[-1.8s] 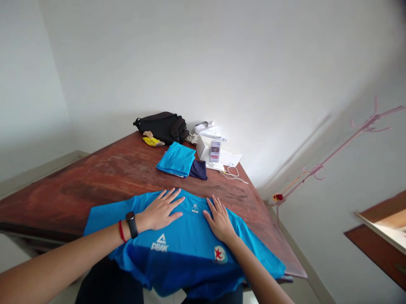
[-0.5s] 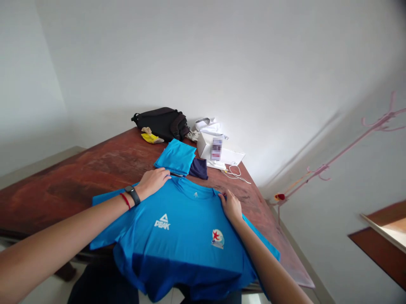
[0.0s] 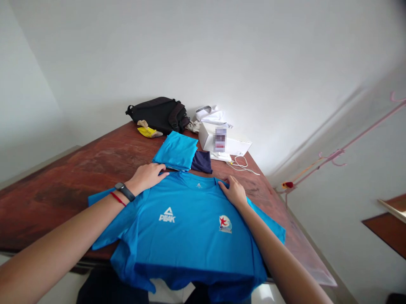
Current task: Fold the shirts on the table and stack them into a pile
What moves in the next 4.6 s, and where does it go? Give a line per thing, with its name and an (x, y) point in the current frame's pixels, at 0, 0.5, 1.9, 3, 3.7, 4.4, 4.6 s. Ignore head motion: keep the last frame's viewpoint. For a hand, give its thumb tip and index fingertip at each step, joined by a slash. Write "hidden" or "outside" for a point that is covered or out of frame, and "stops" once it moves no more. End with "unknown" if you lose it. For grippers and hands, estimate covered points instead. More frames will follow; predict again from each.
left hand: (169, 173)/(165, 170) (167, 176)/(166, 169) (174, 177)/(174, 177) (178, 185)/(179, 188) stops
right hand: (221, 182)/(224, 183) (225, 180)/(224, 183) (234, 177)/(232, 180) (236, 177)/(234, 180) (233, 179)/(232, 184) stops

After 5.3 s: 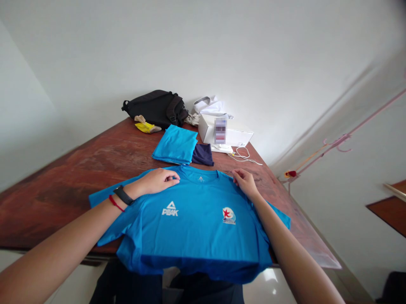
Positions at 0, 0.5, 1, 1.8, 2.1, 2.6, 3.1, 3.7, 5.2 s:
left hand: (179, 181)/(180, 182) (179, 181)/(179, 182) (179, 181)/(179, 181) (169, 169)/(170, 169) (160, 170)/(153, 165) (147, 181)/(146, 170) (159, 170)/(166, 159) (168, 174)/(163, 176) (156, 221)/(185, 202)

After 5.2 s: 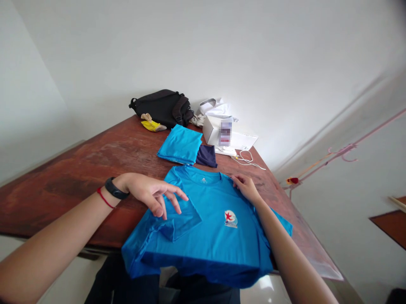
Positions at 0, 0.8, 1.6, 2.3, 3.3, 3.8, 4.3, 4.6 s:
blue T-shirt with PEAK logo and star badge: (203, 223) (206, 224) (204, 226) (203, 225) (203, 226) (205, 227) (205, 230) (203, 236)
left hand: (162, 218)/(189, 202) (137, 223)/(154, 210) (122, 239)/(119, 228) (126, 248)/(98, 274) (99, 250)/(89, 267) (146, 236)/(143, 215) (142, 225)/(143, 222) (128, 229)/(142, 222)
right hand: (232, 177)/(231, 181) (231, 177)/(227, 180) (231, 178)/(227, 180) (231, 178)/(227, 180) (230, 178)/(227, 180) (231, 178)/(227, 180) (231, 179)/(227, 181) (218, 184)/(214, 180)

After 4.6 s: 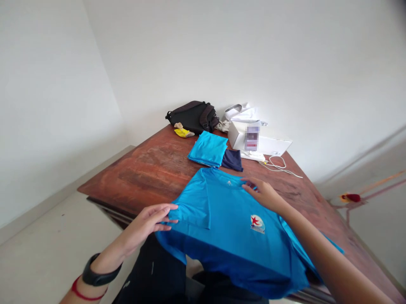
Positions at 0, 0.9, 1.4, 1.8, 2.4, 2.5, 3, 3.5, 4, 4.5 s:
left hand: (172, 207)/(179, 207) (146, 197)/(172, 191) (146, 199)/(173, 196) (169, 224)/(179, 218) (167, 226)/(179, 225) (168, 227)/(178, 230) (164, 219)/(163, 211) (156, 220)/(154, 223) (157, 236)/(156, 242) (150, 250)/(154, 238)
right hand: (244, 185)/(240, 182) (194, 230)/(193, 221) (207, 208)/(209, 211) (213, 209)/(217, 211) (210, 208)/(211, 207) (212, 209)/(212, 209) (211, 191)/(214, 194) (203, 178)/(205, 175) stops

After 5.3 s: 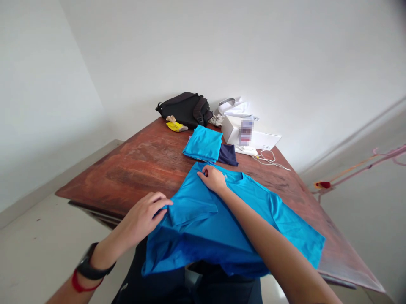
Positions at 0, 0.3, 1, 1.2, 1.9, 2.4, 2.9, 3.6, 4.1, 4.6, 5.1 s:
blue T-shirt with PEAK logo and star badge: (223, 221) (222, 220) (221, 216) (218, 216) (217, 213) (221, 208) stops
folded bright blue shirt: (204, 144) (204, 144) (204, 144) (204, 144) (204, 144) (204, 144) (204, 142) (204, 141) (196, 135) stops
folded navy garment: (228, 155) (228, 155) (228, 155) (228, 155) (228, 155) (228, 155) (228, 155) (229, 152) (220, 143) stops
left hand: (166, 208)/(173, 206) (157, 208)/(162, 215) (197, 170)/(192, 159) (200, 166)/(195, 159) (197, 167)/(195, 162) (198, 164)/(194, 160) (202, 143)/(196, 130) (218, 159)/(221, 149) (211, 149)/(212, 140) (215, 163)/(216, 157) (207, 167)/(206, 162)
right hand: (199, 173)/(203, 174) (201, 171)/(203, 174) (232, 149)/(228, 155) (257, 168)/(255, 171) (271, 182)/(271, 185) (265, 173)/(266, 175) (265, 174)/(267, 177) (265, 175)/(266, 178) (266, 175)/(266, 178) (266, 175)/(265, 177) (275, 186)/(283, 191)

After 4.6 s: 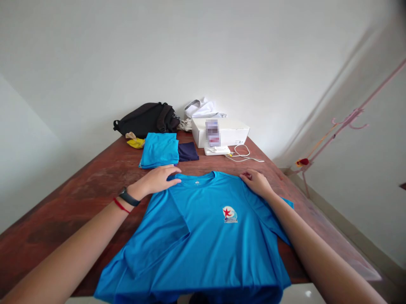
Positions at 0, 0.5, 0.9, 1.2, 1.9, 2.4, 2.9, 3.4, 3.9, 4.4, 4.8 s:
blue T-shirt with PEAK logo and star badge: (200, 231) (202, 232) (198, 232) (195, 233) (192, 235) (195, 237) (196, 237) (196, 240) stops
left hand: (180, 179)/(183, 171) (172, 186)/(173, 180) (167, 186)/(169, 175) (164, 182)/(168, 173) (173, 187)/(177, 188) (196, 194)/(198, 192) (246, 187)/(244, 180) (247, 184)/(246, 183) (247, 192)/(248, 186) (249, 190)/(249, 184) (247, 185)/(248, 181)
right hand: (242, 176)/(242, 177) (252, 186)/(262, 189) unknown

